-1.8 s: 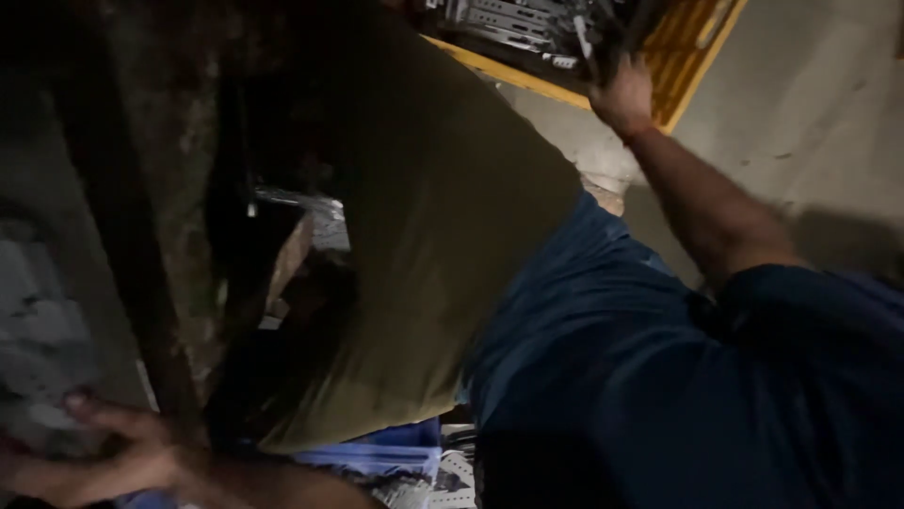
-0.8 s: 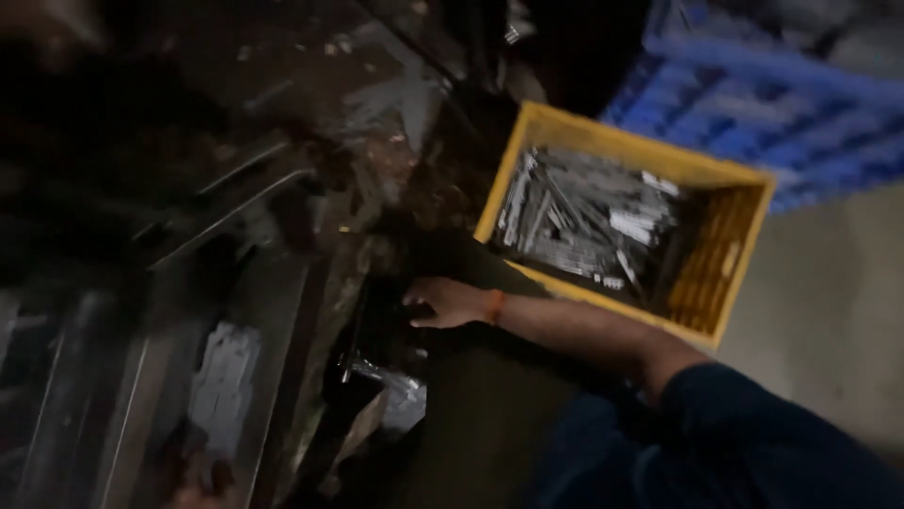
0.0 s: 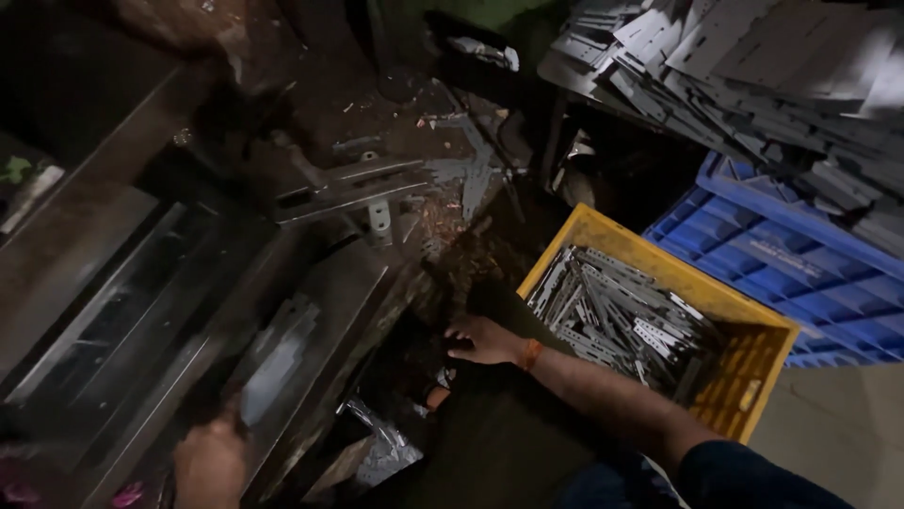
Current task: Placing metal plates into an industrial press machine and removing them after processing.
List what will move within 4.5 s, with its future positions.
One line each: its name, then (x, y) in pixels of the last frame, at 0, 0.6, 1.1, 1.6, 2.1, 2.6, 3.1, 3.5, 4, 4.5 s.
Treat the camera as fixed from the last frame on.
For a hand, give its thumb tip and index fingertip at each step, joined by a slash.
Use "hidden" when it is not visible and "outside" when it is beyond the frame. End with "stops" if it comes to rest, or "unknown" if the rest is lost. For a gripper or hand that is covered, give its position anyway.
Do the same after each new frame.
perforated metal plate: (280, 361) (270, 378) (123, 348) (129, 346) (129, 346) (129, 346) (283, 329) (508, 308) (477, 318) (318, 345)
perforated metal plate: hidden hidden hidden hidden (250, 380) (259, 392) (206, 395) (159, 316) (131, 351) (257, 313)
left hand: (233, 438)/(230, 407) (238, 447)/(239, 430) (139, 389)/(124, 366) (259, 421)/(229, 406) (217, 447)/(217, 419) (254, 452)/(251, 414) (198, 446)/(182, 417) (178, 355)/(148, 336) (247, 443)/(233, 425) (244, 438)/(237, 427)
right hand: (452, 356)/(448, 338) (447, 360)/(444, 341) (455, 358)/(451, 334) (451, 361)/(447, 342) (432, 360)/(425, 340) (229, 381)/(204, 350) (301, 344)/(295, 318) (491, 302)/(484, 309) (460, 311)/(458, 315) (335, 325)/(315, 318)

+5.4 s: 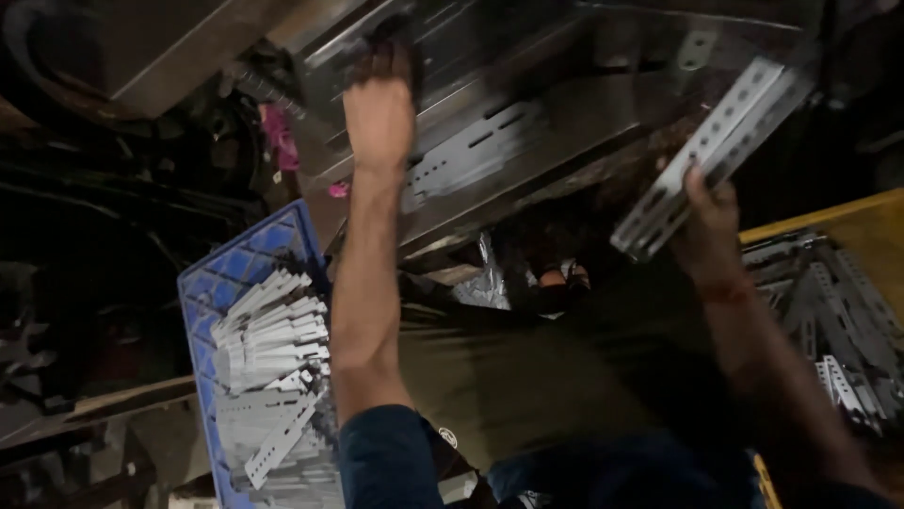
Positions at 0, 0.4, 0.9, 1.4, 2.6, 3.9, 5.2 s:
perforated metal plate: (699, 153) (643, 221) (639, 192) (520, 137) (629, 242) (432, 132) hidden
perforated metal plate: (725, 163) (663, 230) (661, 202) hidden hidden hidden hidden
perforated metal plate: (395, 31) (409, 56) (409, 56) (409, 56) hidden hidden hidden
perforated metal plate: hidden hidden (458, 148) (483, 176) (407, 68) (384, 99) hidden
left hand: (398, 86)/(399, 51) (454, 159)/(439, 134) (407, 182)/(413, 166) (434, 215)/(439, 193) (474, 185)/(475, 171) (522, 299)/(521, 293) (514, 309)/(509, 292)
right hand: (690, 173)/(677, 163) (659, 223)/(644, 216) (656, 193)/(643, 184) (554, 160)/(540, 125) (651, 246)/(621, 239) (458, 136)/(453, 119) (842, 289)/(861, 295)

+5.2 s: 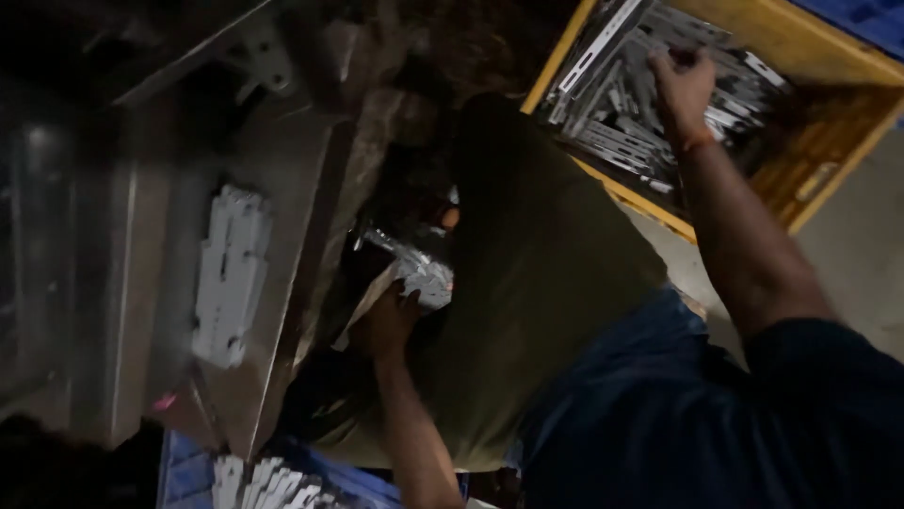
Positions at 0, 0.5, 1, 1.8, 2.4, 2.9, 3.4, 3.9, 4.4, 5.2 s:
perforated metal plate: hidden hidden hidden (243, 227) (245, 226) (243, 225) (238, 239) (146, 277) (10, 282) outside
left hand: (414, 291)/(401, 278) (268, 293)/(230, 284) (227, 331)/(194, 300) (239, 308)/(221, 280) (256, 320)/(227, 289) (264, 323)/(233, 292) (246, 326)/(232, 316) (155, 313)/(109, 291) (75, 259)/outside (208, 274)/(203, 254)
right hand: (651, 53)/(670, 44) (464, 174)/(468, 150) (466, 178)/(468, 161) (462, 175)/(463, 159) (463, 175)/(465, 162) (463, 175)/(466, 162) (460, 176)/(461, 163) (479, 147)/(478, 132) (479, 145)/(479, 131) (420, 150)/(418, 130)

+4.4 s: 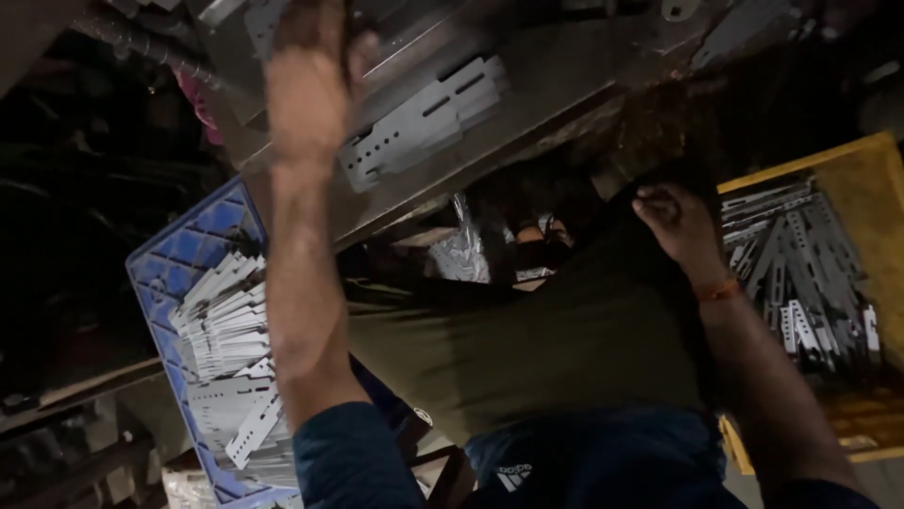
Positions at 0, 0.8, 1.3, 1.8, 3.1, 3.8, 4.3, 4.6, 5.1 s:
perforated metal plate: (290, 17) (280, 3) outside (501, 45) (578, 106) (353, 81) (637, 171) (631, 154) (648, 74)
perforated metal plate: hidden (413, 105) (377, 119) (333, 50) hidden (346, 50) (665, 174) (655, 163) (686, 79)
perforated metal plate: hidden hidden hidden hidden (413, 83) (383, 109) outside outside outside
left hand: (366, 42)/outside (380, 131)/(388, 113) (381, 163)/(390, 133) (332, 98)/(327, 57) (358, 149)/(365, 116) (353, 151)/(359, 131) (340, 23)/outside (420, 135)/(396, 100) (351, 132)/(359, 110)
right hand: (638, 204)/(642, 194) (609, 172)/(622, 157) (371, 73)/(368, 21) (534, 80)/(545, 47) (580, 109)/(591, 86) (401, 66)/(403, 50) (643, 184)/(634, 171) (643, 155)/(628, 145) (611, 130)/(624, 129)

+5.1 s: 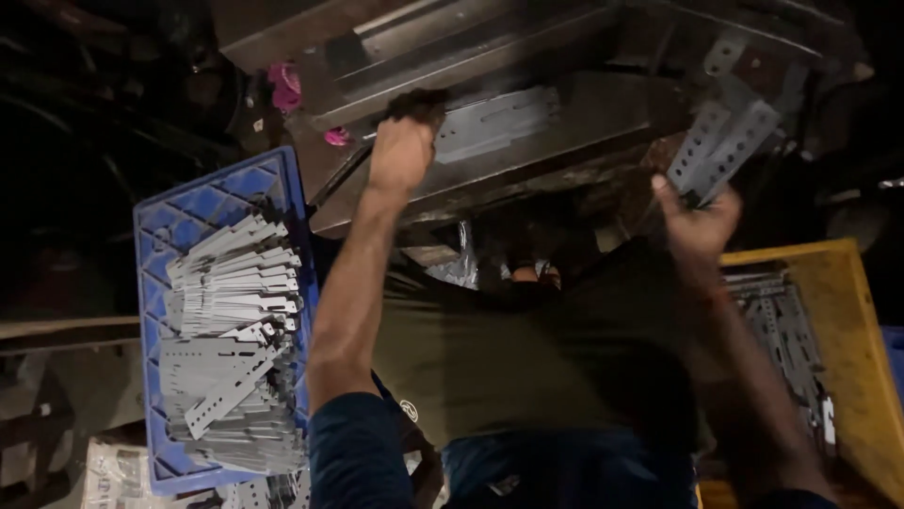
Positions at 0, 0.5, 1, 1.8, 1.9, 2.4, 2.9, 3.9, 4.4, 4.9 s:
perforated metal plate: (703, 139) (445, 64) (667, 123) (675, 223) (678, 207) (547, 113) hidden hidden hidden hidden
perforated metal plate: (473, 110) (454, 125) (421, 26) outside outside hidden hidden hidden hidden hidden
left hand: (428, 132)/(440, 115) (448, 161)/(460, 140) (419, 66)/(423, 27) (454, 123)/(445, 115) (452, 125)/(442, 119) (456, 136)/(448, 132) (450, 145)/(445, 138) (486, 170)/(464, 142) (437, 139)/(440, 133) unknown
right hand: (661, 180)/(670, 183) (493, 64)/(493, 43) (617, 182)/(643, 135) (673, 219)/(658, 212) (655, 212)/(654, 212) (577, 99)/(592, 82) unknown

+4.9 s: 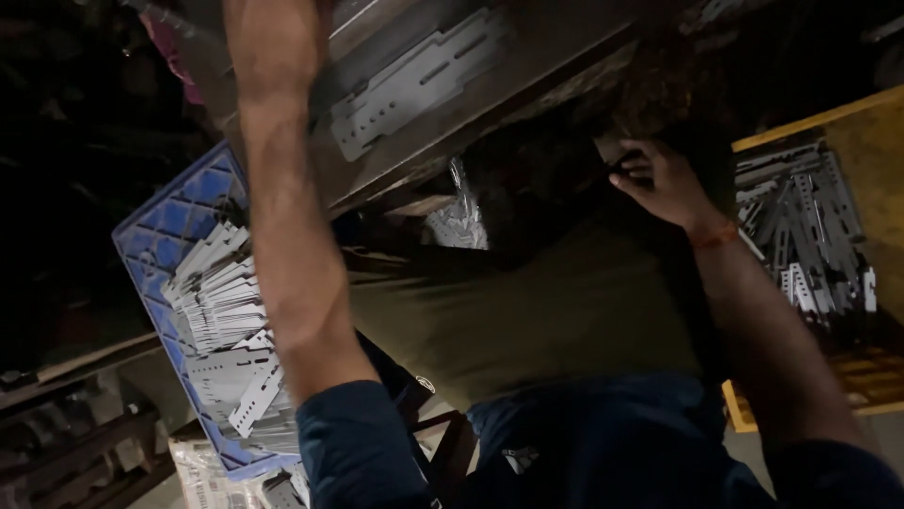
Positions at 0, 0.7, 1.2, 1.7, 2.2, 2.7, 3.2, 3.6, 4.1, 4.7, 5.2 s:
perforated metal plate: hidden hidden hidden hidden (662, 139) (686, 136) (519, 72) (286, 24) (641, 17) (622, 122) (599, 8)
perforated metal plate: hidden (419, 55) (398, 68) (380, 83) outside outside outside outside outside (652, 121) outside
perforated metal plate: hidden hidden hidden hidden hidden hidden (370, 54) (363, 82) outside outside hidden
right hand: (614, 179)/(625, 140) (603, 150)/(612, 108) (486, 52)/(485, 3) unknown

